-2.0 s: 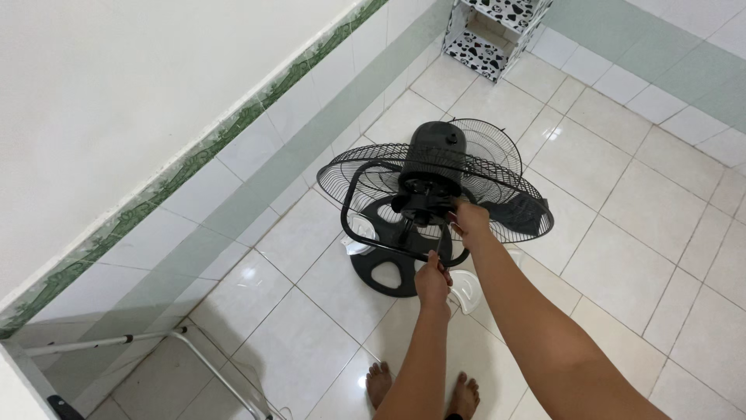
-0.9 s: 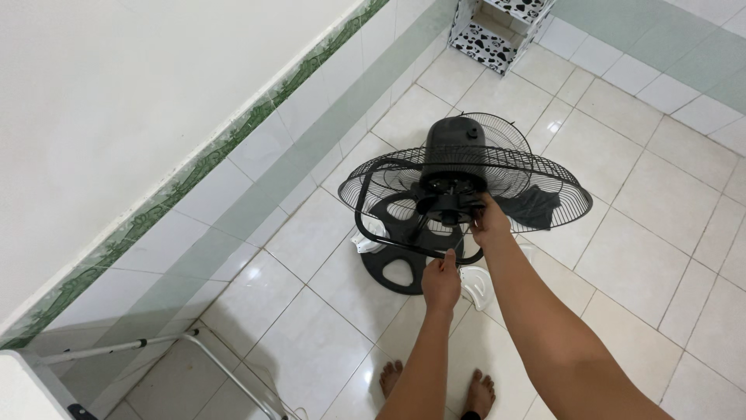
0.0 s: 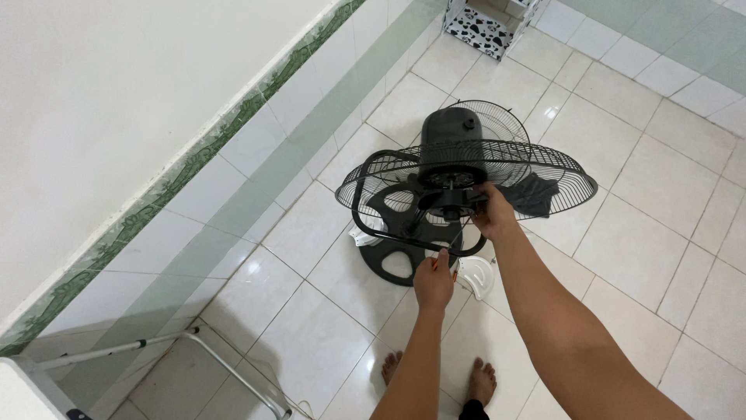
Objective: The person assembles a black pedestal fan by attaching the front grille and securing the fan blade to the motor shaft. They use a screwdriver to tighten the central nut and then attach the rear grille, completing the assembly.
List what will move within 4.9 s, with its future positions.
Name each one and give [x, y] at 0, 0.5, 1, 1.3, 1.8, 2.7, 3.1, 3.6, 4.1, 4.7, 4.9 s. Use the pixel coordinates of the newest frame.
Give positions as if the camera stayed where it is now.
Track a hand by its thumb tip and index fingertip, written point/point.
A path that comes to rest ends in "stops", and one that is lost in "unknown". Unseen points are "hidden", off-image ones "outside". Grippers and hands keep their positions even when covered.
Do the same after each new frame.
long screwdriver with orange handle: [450, 247] [464, 268] [472, 310] [459, 298] [450, 288] [460, 292] [466, 245] [438, 201] [417, 216] [343, 109] [356, 103]
black pedestal fan with rear grille: [449, 189] [427, 197] [427, 197] [427, 197] [427, 197] [427, 197] [427, 197] [438, 161] [437, 168] [441, 162] [441, 160]
left hand: [444, 249]/[447, 275] [459, 273]/[468, 280] [475, 323]/[470, 328] [457, 307]/[456, 310] [447, 296]/[447, 298] [460, 309]/[462, 303] [471, 263]/[466, 250] [446, 218]/[445, 220] [426, 235]/[425, 236] [375, 157]/[341, 135] [360, 141]/[355, 134]
right hand: [482, 183]/[476, 186] [505, 234]/[506, 231] [490, 321]/[491, 319] [470, 307]/[471, 306] [460, 293]/[461, 292] [466, 281]/[467, 282] [484, 235]/[484, 239] [468, 175]/[474, 150] [466, 161]/[464, 169] [552, 155]/[585, 138] [564, 157]/[561, 145]

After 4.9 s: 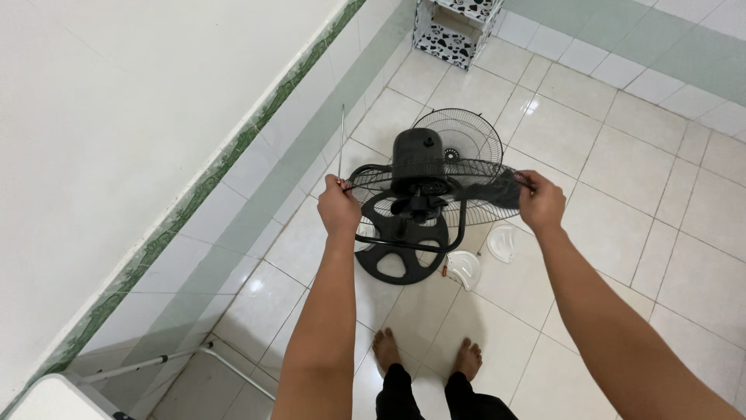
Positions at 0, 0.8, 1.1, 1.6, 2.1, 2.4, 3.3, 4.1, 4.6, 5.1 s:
long screwdriver with orange handle: [340, 157] [330, 161] [372, 263] [399, 268] [412, 272] [419, 274] [415, 276] [427, 261] [410, 258] [409, 255]
black pedestal fan with rear grille: [420, 196] [422, 201] [423, 202] [418, 210] [420, 214] [419, 209] [424, 191] [433, 196] [428, 189] [434, 183]
left hand: [347, 189]/[342, 184] [347, 191]/[331, 186] [381, 253]/[378, 265] [408, 284]/[414, 293] [428, 292]/[426, 295] [425, 293]/[422, 300] [420, 286]/[423, 297] [430, 273]/[435, 282] [417, 264]/[421, 266] [417, 263]/[415, 262]
right hand: [525, 186]/[521, 175] [523, 201]/[542, 182] [491, 239]/[510, 236] [419, 231]/[436, 214] [391, 253]/[396, 222] [373, 257]/[374, 231] [502, 192]/[501, 191] [434, 167]/[469, 184] [471, 193]/[484, 187] [470, 185]/[492, 188]

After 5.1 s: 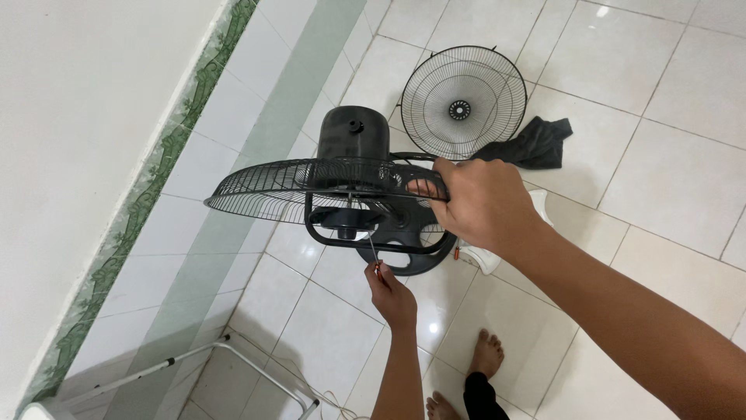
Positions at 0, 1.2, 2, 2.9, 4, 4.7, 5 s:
long screwdriver with orange handle: [375, 255] [372, 254] [374, 253] [371, 253] [373, 249] [383, 241] [387, 233]
right hand: [411, 191]/[448, 187] [427, 190]/[449, 186] [424, 185]/[454, 183] [426, 187]/[455, 182] [424, 187]/[455, 185] [462, 201]/[517, 157] [426, 237]/[452, 201]

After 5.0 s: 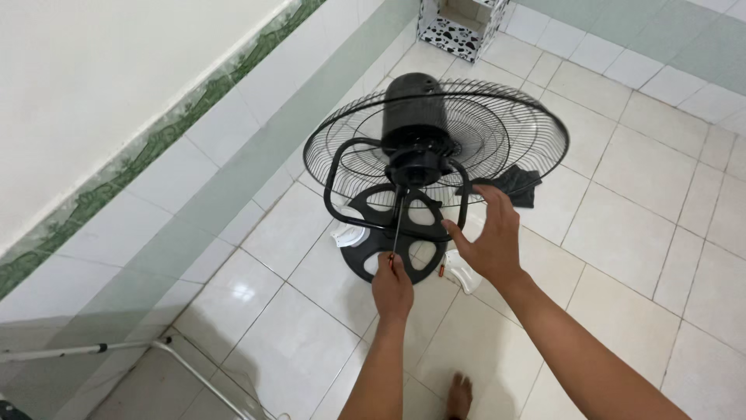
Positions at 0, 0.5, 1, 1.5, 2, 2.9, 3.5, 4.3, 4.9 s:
long screwdriver with orange handle: [396, 237] [392, 221] [399, 220] [388, 223] [367, 198] [517, 26] [504, 35] [463, 70] [477, 76]
black pedestal fan with rear grille: [417, 163] [404, 184] [411, 178] [420, 179] [416, 175] [475, 178] [447, 144] [464, 114] [472, 113]
left hand: [397, 258]/[398, 258] [394, 234]/[394, 228] [400, 231]/[397, 223] [389, 230]/[388, 223] [383, 215]/[381, 210] [467, 57]/[465, 62] [448, 78]/[445, 76] [431, 102]/[420, 93] [439, 105]/[428, 99]
right hand: [448, 228]/[480, 191] [411, 172]/[412, 137] [411, 169]/[422, 123] [445, 168]/[413, 141] [399, 175]/[446, 128] [430, 211]/[433, 169] [398, 204]/[403, 179] [431, 215]/[478, 174] [425, 190]/[477, 162]

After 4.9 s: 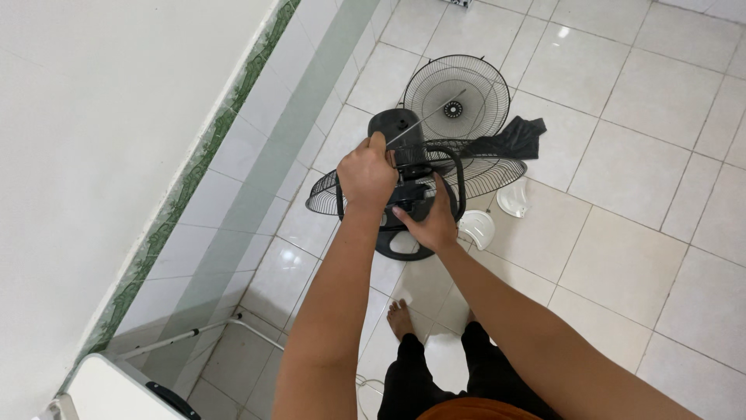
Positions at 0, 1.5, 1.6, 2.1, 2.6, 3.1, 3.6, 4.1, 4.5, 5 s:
long screwdriver with orange handle: [417, 123] [394, 123] [403, 128] [385, 132] [373, 163] [373, 170] [312, 201] [397, 213] [401, 220] [392, 233]
left hand: [390, 151]/[379, 152] [377, 159]/[365, 158] [379, 159]/[364, 159] [365, 164]/[351, 165] [359, 176]/[348, 191] [359, 176]/[350, 185] [354, 196]/[323, 214] [407, 225]/[416, 245] [409, 233]/[421, 253] [406, 242]/[414, 257]
right hand: [396, 212]/[437, 177] [402, 216]/[412, 194] [401, 211]/[410, 190] [419, 209]/[432, 194] [496, 173]/[527, 155] [509, 175]/[512, 177] [509, 179]/[511, 180] [500, 195]/[503, 202] [494, 200]/[499, 211] [490, 202]/[501, 206]

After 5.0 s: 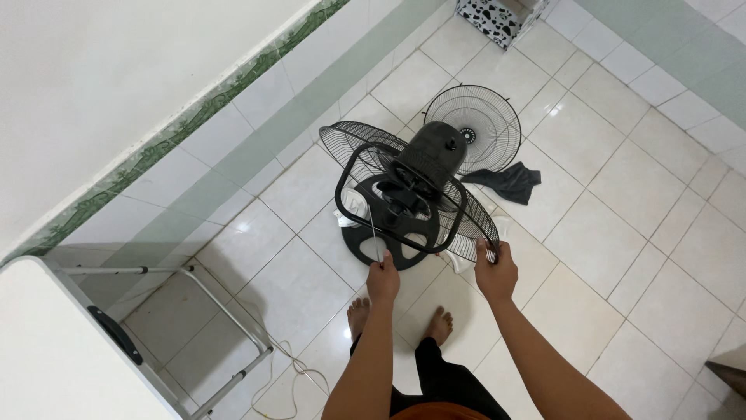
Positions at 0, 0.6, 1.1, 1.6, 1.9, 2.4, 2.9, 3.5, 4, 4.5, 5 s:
long screwdriver with orange handle: [377, 239] [371, 246] [398, 242] [410, 237] [411, 239] [412, 242] [409, 241] [405, 236] [402, 236] [397, 236] [393, 231]
black pedestal fan with rear grille: [414, 192] [411, 195] [402, 195] [408, 174] [410, 169] [409, 161] [409, 162] [411, 164] stops
left hand: [388, 252]/[388, 269] [376, 257]/[381, 275] [394, 252]/[398, 268] [408, 248]/[412, 260] [411, 247]/[415, 251] [414, 249]/[418, 249] [412, 247]/[416, 248] [408, 245]/[410, 242] [405, 245]/[406, 244] [399, 244]/[398, 241] [393, 237]/[394, 237]
right hand: [479, 242]/[487, 250] [472, 248]/[498, 235] [422, 182]/[439, 161] [415, 140]/[444, 140] [406, 135]/[437, 143] [403, 141]/[434, 141] [405, 141]/[437, 140] [406, 141]/[438, 148] [407, 139]/[440, 147] [409, 141]/[440, 149] [411, 150]/[438, 150]

